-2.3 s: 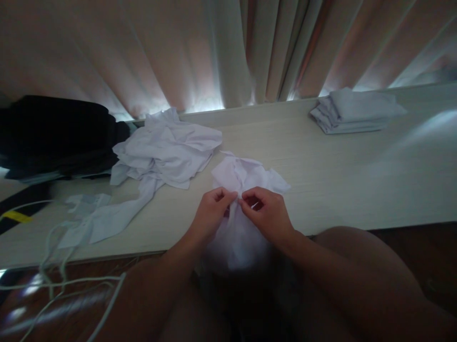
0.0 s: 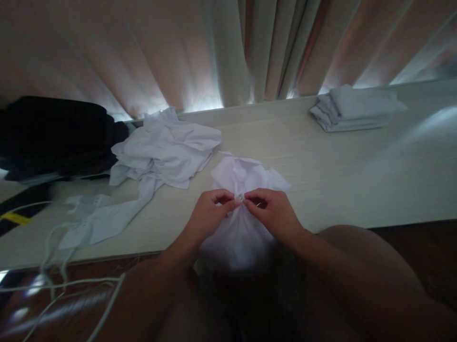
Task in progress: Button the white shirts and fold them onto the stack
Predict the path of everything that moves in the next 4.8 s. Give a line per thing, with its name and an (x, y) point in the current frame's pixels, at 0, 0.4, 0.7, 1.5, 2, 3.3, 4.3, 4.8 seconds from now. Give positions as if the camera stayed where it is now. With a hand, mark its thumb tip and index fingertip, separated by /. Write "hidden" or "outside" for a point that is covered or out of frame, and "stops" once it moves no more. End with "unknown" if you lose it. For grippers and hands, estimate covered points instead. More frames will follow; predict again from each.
left hand: (241, 202)/(236, 210) (241, 202)/(235, 211) (242, 207)/(237, 211) (241, 209)/(240, 211) (242, 212)/(241, 211) (236, 205)/(234, 219) (238, 204)/(235, 211) (227, 190)/(221, 195)
right hand: (247, 202)/(241, 200) (246, 202)/(241, 201) (245, 205)/(242, 203) (243, 209)/(238, 207) (243, 212)/(238, 208) (240, 209)/(241, 210) (240, 204)/(243, 201) (231, 226)/(237, 221)

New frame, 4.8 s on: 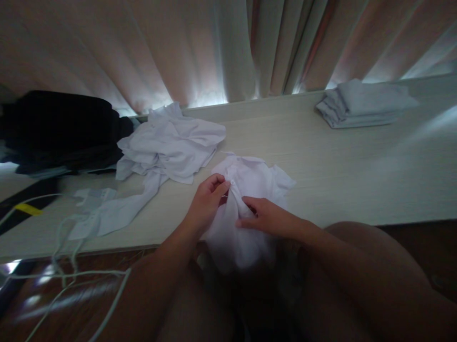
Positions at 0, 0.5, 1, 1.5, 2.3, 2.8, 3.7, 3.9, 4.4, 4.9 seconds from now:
white button-up shirt: (241, 209) (246, 209) (238, 201) (241, 203) (243, 202) (248, 204) stops
left hand: (234, 185)/(227, 190) (240, 192)/(231, 184) (204, 169)/(208, 169) (221, 181)/(218, 183) (216, 167)/(216, 174) (243, 184)/(242, 191) (246, 183)/(237, 195) (245, 183)/(239, 195) (246, 185)/(245, 195) (248, 189)/(252, 194)
right hand: (237, 220)/(242, 215) (254, 170)/(251, 170) (256, 170)/(266, 182) (257, 185)/(266, 187) (264, 183)/(270, 184) (251, 189)/(252, 185) (252, 190)/(248, 186) (253, 187)/(247, 185) (249, 190)/(247, 186) (249, 194)/(246, 189)

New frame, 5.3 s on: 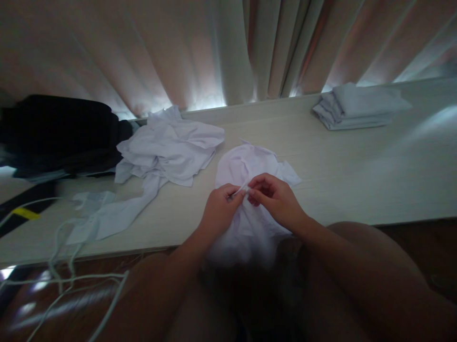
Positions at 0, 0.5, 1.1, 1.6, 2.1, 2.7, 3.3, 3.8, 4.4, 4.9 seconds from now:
white button-up shirt: (248, 209) (248, 210) (248, 211) (248, 212) (244, 210) (242, 209) (245, 208) (242, 208) (243, 211) (250, 223)
left hand: (245, 191)/(248, 196) (245, 191)/(247, 196) (243, 191)/(244, 198) (244, 192)/(243, 201) (243, 191)/(241, 196) (235, 186)/(233, 194) (232, 194)/(238, 200) (224, 181)/(231, 182) (235, 186)/(234, 184) (230, 191)/(228, 185)
right hand: (249, 191)/(249, 187) (249, 190)/(253, 188) (248, 194)/(251, 191) (247, 195)/(252, 193) (245, 192)/(247, 197) (245, 193)/(248, 200) (256, 173)/(256, 187) (256, 207)/(269, 209) (258, 200)/(251, 192) (253, 218)/(255, 215)

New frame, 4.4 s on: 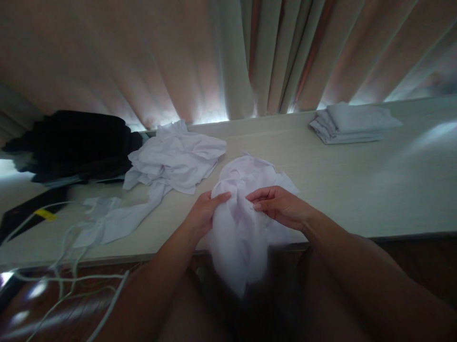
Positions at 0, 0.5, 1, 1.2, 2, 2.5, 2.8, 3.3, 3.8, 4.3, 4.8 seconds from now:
white button-up shirt: (241, 219) (248, 230) (236, 234) (238, 232) (246, 202) (243, 206) stops
right hand: (254, 208)/(249, 201) (251, 225)/(252, 222) (250, 200)/(246, 201) (254, 193)/(251, 182) (254, 186)/(255, 191) (252, 192)/(252, 196) (259, 218)/(250, 206) (252, 196)/(256, 195) (252, 199)/(250, 197) stops

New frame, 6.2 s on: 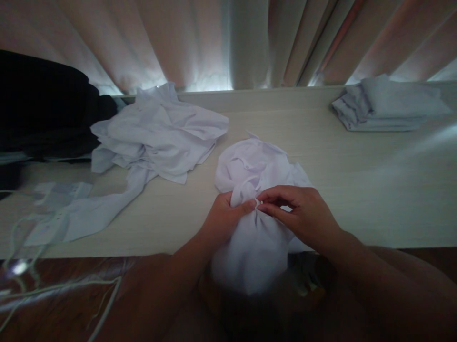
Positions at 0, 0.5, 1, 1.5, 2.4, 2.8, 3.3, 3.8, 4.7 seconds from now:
white button-up shirt: (255, 217) (254, 218) (254, 217) (253, 218) (254, 219) (253, 225) (253, 222) (245, 219) (249, 226)
left hand: (258, 200)/(255, 202) (254, 199)/(250, 205) (252, 202)/(248, 207) (254, 199)/(252, 199) (259, 221)/(258, 208) (256, 218)/(260, 209) (248, 216)/(254, 204) (221, 179)/(220, 184) unknown
right hand: (260, 205)/(258, 204) (257, 206)/(255, 204) (256, 207)/(254, 205) (256, 204)/(257, 199) (253, 218)/(257, 217) (251, 221)/(250, 218) (257, 210)/(260, 210) (287, 276)/(291, 285) (280, 183)/(276, 180)

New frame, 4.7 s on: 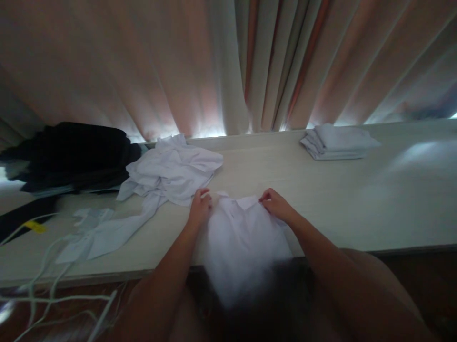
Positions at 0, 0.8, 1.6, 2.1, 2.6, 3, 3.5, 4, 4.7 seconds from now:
white button-up shirt: (241, 239) (242, 268) outside outside (244, 334) outside outside outside (242, 318)
right hand: (262, 202)/(260, 200) (265, 243)/(259, 230) outside outside (294, 336)/(306, 328) (302, 327)/(305, 336) (330, 281)/(306, 243) (343, 250)/(312, 215) (273, 270)/(276, 260)

